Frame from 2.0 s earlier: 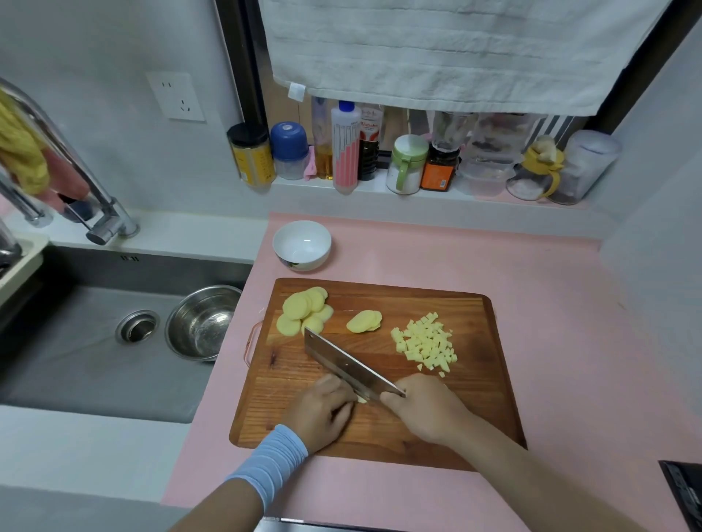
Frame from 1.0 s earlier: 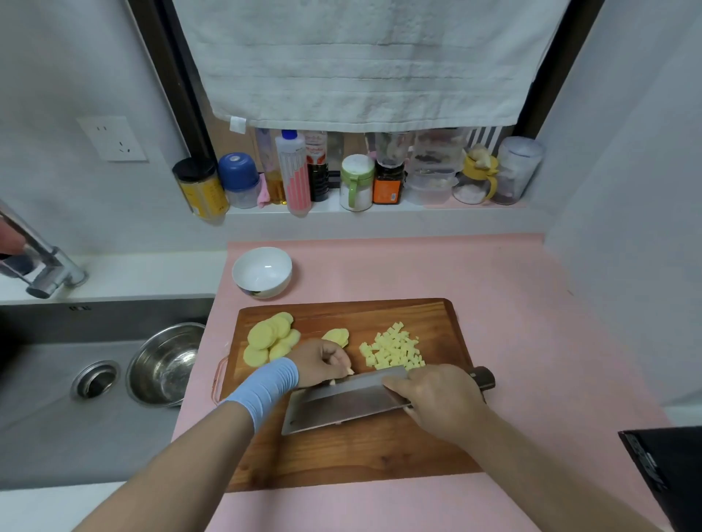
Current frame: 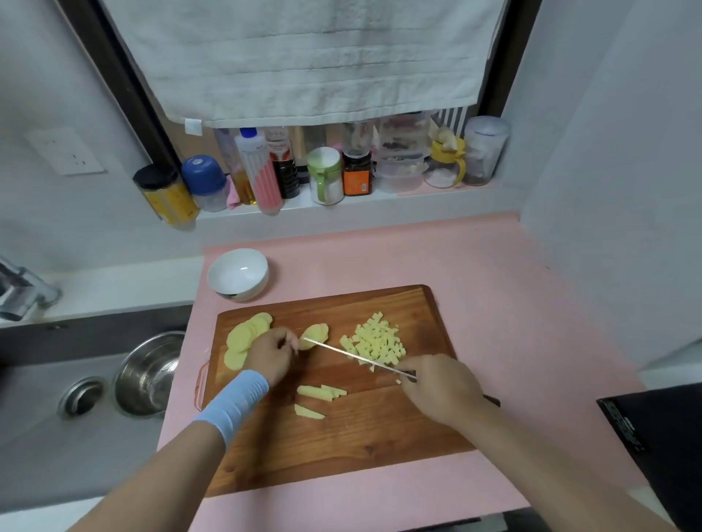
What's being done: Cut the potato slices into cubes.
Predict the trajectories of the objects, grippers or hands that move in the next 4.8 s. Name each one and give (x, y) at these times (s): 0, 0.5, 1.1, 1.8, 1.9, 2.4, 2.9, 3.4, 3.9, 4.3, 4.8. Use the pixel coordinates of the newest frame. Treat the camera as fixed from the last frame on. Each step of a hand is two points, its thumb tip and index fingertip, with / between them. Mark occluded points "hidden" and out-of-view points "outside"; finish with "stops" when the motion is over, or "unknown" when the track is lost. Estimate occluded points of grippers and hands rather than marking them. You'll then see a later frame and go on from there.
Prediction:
steel cleaver: (373, 362) (350, 370) (349, 389) (338, 388) (338, 387) (339, 387) (332, 395) (333, 392) (330, 395) stops
left hand: (280, 354)/(296, 354) (329, 405)/(321, 389) (315, 406)/(311, 384) (298, 381)/(293, 384) (305, 389)/(302, 386) (307, 392)/(306, 379) (313, 416)/(303, 389) (318, 407)/(304, 402) (295, 407)/(299, 400) (292, 396)/(289, 390) (307, 422)/(300, 405)
right hand: (403, 373)/(393, 372) (378, 393)/(386, 417) (374, 411)/(371, 430) (366, 409)/(375, 436) (367, 407)/(376, 434) (365, 406)/(379, 432) (359, 410)/(375, 434) (360, 408)/(375, 432) (359, 407)/(378, 430) (359, 406)/(379, 428) (357, 411)/(372, 437)

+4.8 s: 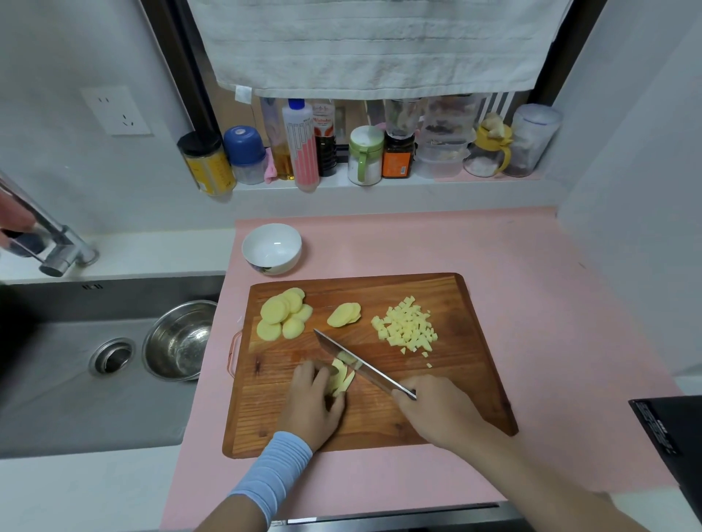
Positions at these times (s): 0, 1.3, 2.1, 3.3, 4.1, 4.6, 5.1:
steel cleaver: (371, 372) (354, 374) (363, 382) (361, 386) (345, 377) (357, 389) (339, 373)
bunch of potato strips: (340, 376) (340, 369) (338, 369) (335, 372) (335, 377) (333, 374) (330, 391)
left hand: (342, 394)/(335, 377) (343, 389)/(341, 393) (343, 390)/(341, 392) (340, 393)/(340, 398) (339, 396)/(340, 397) (337, 396)/(338, 398) (324, 395)/(321, 389)
right hand: (396, 387)/(412, 413) (377, 386)/(385, 405) (389, 397)/(401, 422) (387, 401)/(402, 425) (366, 388)/(387, 410) (381, 404)/(397, 428) (362, 384)/(382, 402)

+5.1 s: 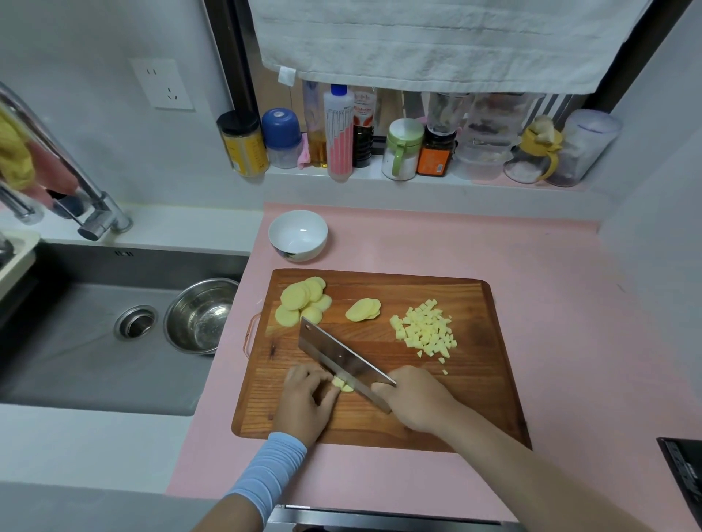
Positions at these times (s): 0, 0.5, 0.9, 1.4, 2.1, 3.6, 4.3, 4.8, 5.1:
steel cleaver: (353, 367) (395, 348) (410, 366) (411, 368) (418, 347) (416, 371) (429, 333) (394, 336) (397, 342)
bunch of potato strips: (342, 384) (361, 357) (361, 357) (361, 357) (380, 354) hidden hidden hidden hidden
round potato slice: (361, 310) (361, 310) (361, 310) (361, 310) (361, 310) (361, 310) (353, 303) (358, 366) (358, 364)
oval potato slice: hidden hidden hidden hidden hidden hidden (353, 304) (360, 363) (359, 360)
left hand: (335, 387)/(332, 380) (320, 345)/(331, 337) (364, 350)/(384, 360) (323, 304)/(344, 291) (378, 363)/(371, 333) (336, 323)/(343, 318) (347, 299)/(345, 297) (359, 351)/(357, 357) (353, 343)/(353, 351)
right hand: (375, 382)/(394, 403) (418, 359)/(412, 358) (432, 386)/(430, 371) (428, 377)/(428, 380) (440, 367)/(439, 389) (438, 387)/(448, 419) (450, 355)/(449, 384) (417, 356)/(427, 386) (419, 364)/(431, 394)

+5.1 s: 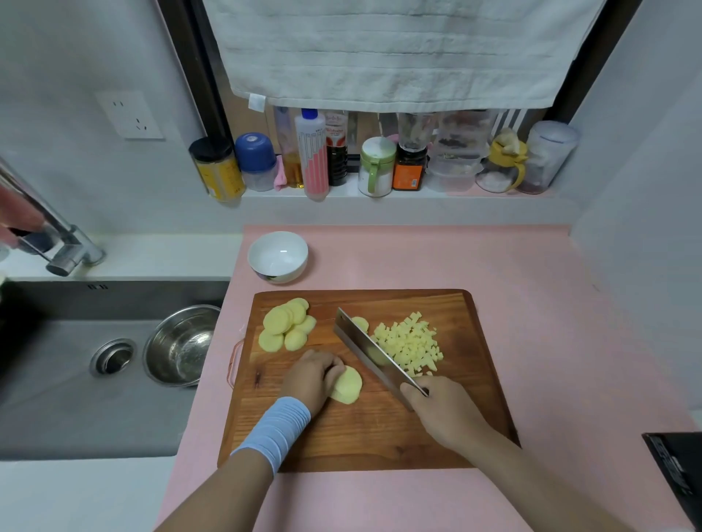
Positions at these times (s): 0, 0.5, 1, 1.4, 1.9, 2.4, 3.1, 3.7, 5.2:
steel cleaver: (383, 362) (396, 361) (377, 385) (372, 397) (370, 385) (372, 398) (360, 387) (358, 392) (367, 381)
oval potato slice: (347, 382) (352, 354) stops
left hand: (340, 365)/(340, 372) (348, 353)/(347, 342) (351, 403)/(351, 401) (351, 399)/(353, 398) (351, 401)/(349, 404) (350, 402)/(348, 402) (349, 401)/(347, 405) (348, 404)/(346, 406) (328, 399)/(340, 396)
right hand: (406, 383)/(420, 412) (419, 381)/(434, 410) (398, 394)/(407, 417) (396, 404)/(402, 411) (394, 397)/(403, 415) (397, 406)/(415, 424) (384, 400)/(405, 420) (383, 408)/(402, 428) (393, 397)/(421, 422)

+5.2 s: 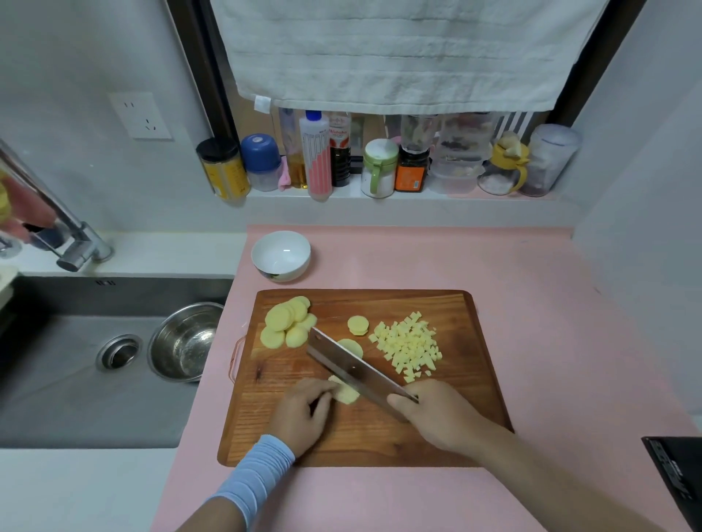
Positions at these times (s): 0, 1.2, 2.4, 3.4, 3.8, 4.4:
steel cleaver: (365, 376) (419, 359) (370, 404) (373, 408) (353, 389) (358, 406)
left hand: (327, 393)/(338, 391) (349, 401)/(353, 366) (354, 406)/(353, 408) (354, 409)/(356, 409) (353, 410)/(353, 411) (350, 415)/(350, 418)
right hand: (390, 392)/(417, 417) (443, 378)/(448, 393) (396, 416)/(394, 420) (397, 425)/(395, 439) (377, 408)/(387, 430) (382, 421)/(390, 444)

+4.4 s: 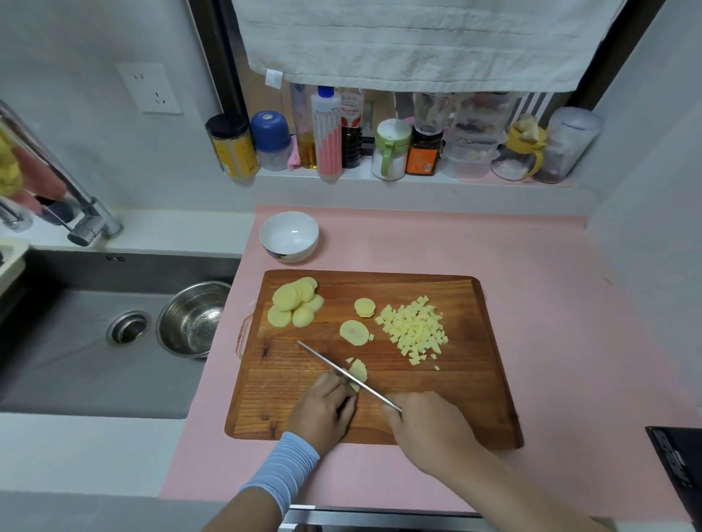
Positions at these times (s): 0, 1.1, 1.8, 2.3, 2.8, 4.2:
steel cleaver: (363, 385) (392, 360) (412, 354) (415, 350) (405, 362) (376, 379)
oval potato slice: (354, 332) (354, 332) (354, 332) (357, 332) (354, 336) (355, 371)
left hand: (355, 394)/(354, 397) (300, 349)/(307, 348) (322, 356)/(330, 354) (346, 326)/(358, 310) (352, 335)/(351, 329) (357, 381)/(355, 379)
right hand: (387, 400)/(394, 422) (416, 373)/(405, 355) (440, 368)/(429, 362) (439, 374)/(438, 390) (424, 387)/(419, 401) (399, 385)/(402, 388)

